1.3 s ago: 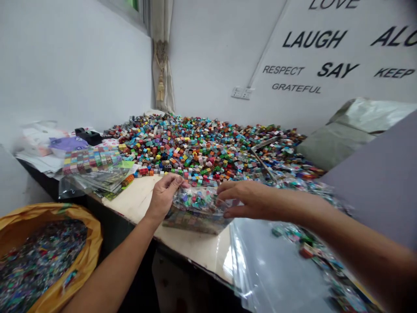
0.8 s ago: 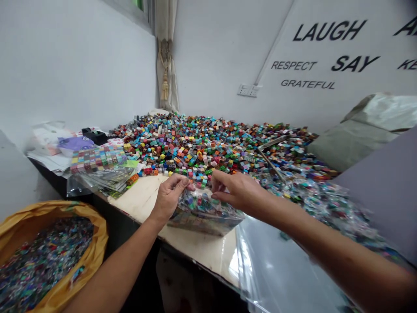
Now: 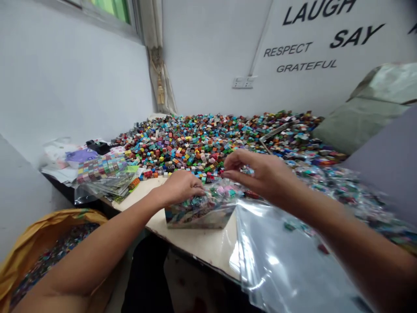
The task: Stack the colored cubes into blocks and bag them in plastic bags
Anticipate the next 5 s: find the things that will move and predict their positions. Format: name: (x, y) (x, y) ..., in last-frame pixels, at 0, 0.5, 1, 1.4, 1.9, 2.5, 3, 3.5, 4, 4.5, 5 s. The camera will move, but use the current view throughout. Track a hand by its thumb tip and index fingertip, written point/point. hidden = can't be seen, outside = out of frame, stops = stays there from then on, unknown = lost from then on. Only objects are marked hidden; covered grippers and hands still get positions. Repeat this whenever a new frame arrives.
clear bag of cubes and figure packets: (199, 207) (200, 209) (201, 211) (197, 211) (198, 212) (199, 214) (199, 213) (200, 211) (202, 215) stops
right hand: (219, 176)/(221, 175) (223, 198)/(220, 201) unknown

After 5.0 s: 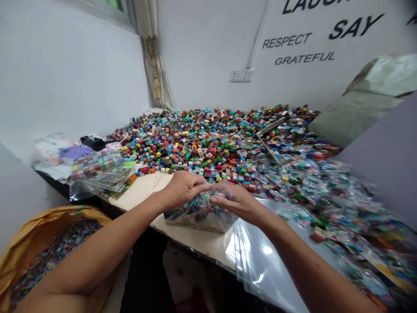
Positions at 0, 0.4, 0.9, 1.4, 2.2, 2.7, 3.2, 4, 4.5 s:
left hand: (209, 187)/(204, 194) (193, 198)/(192, 187) (187, 194)/(185, 191) (182, 201)/(184, 188) (197, 190)/(195, 190) (212, 212)/(211, 191) (209, 200)/(206, 195) (179, 217)/(179, 171) (185, 204)/(184, 186)
right hand: (209, 197)/(203, 194) (208, 192)/(202, 195) (208, 191)/(202, 194) (208, 193)/(202, 193) (207, 192)/(203, 196) (211, 193)/(205, 195) (214, 195)/(213, 195) (210, 197)/(205, 193) (210, 196)/(204, 191)

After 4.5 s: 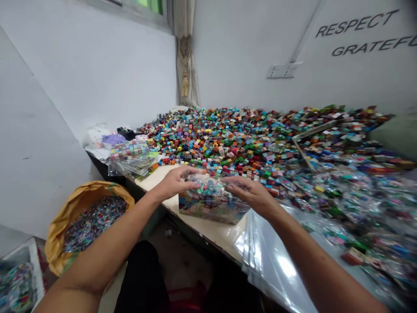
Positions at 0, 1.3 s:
left hand: (200, 187)/(202, 174) (231, 193)/(222, 185)
right hand: (225, 185)/(220, 182) (230, 180)/(232, 186)

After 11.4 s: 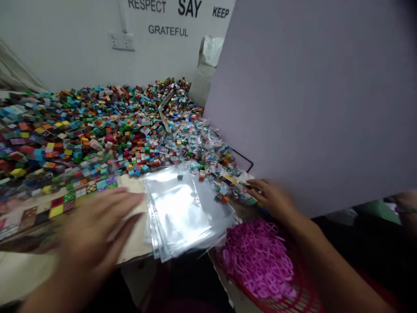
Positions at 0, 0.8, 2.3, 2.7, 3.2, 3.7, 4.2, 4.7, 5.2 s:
small purple figure packet: hidden (220, 195) (191, 206) (174, 209) (170, 214) (175, 201) (189, 201) (185, 201) (184, 200)
small green figure packet: hidden hidden (215, 179) (191, 212) (188, 214) stops
small red and black figure packet: hidden hidden hidden (193, 203) (188, 198) (218, 210) (198, 219) (192, 221) (193, 223)
left hand: (127, 218)/(140, 199) (217, 203)/(219, 186) (193, 208)/(191, 209) (178, 208)/(175, 195) (174, 215)/(177, 212) (174, 200)/(182, 198) (186, 207)/(191, 207) (181, 205)/(185, 206) (191, 221)/(191, 214)
right hand: (248, 188)/(245, 182) (238, 183)/(233, 177) (220, 183)/(215, 179) (199, 200)/(197, 190) (194, 195)/(192, 198) (226, 220)/(222, 215) (200, 221)/(196, 207) (192, 217)/(189, 209) (213, 192)/(210, 189)

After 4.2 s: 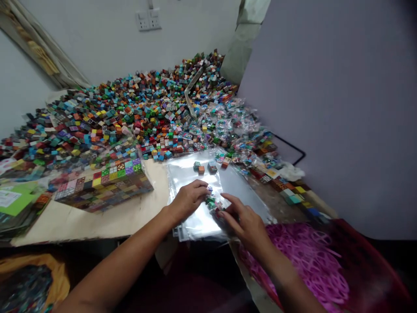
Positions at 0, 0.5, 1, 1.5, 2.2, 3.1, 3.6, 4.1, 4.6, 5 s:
small teal figure packet: hidden hidden hidden hidden hidden (215, 190) (211, 198) stops
left hand: (206, 195)/(212, 195) (201, 192)/(205, 193) (211, 209)/(212, 202) (209, 210)/(207, 195) (210, 209)/(210, 190) (211, 211)/(209, 190) (209, 213)/(208, 190) (203, 205)/(209, 191) (201, 195)/(205, 189) (203, 193)/(207, 188)
right hand: (221, 211)/(218, 197) (212, 205)/(209, 197) (239, 183)/(236, 179) (232, 182)/(226, 180) (214, 194)/(206, 194) (217, 186)/(209, 183) (213, 199)/(203, 196) (215, 205)/(209, 205) (216, 204)/(211, 202) (216, 203)/(212, 202)

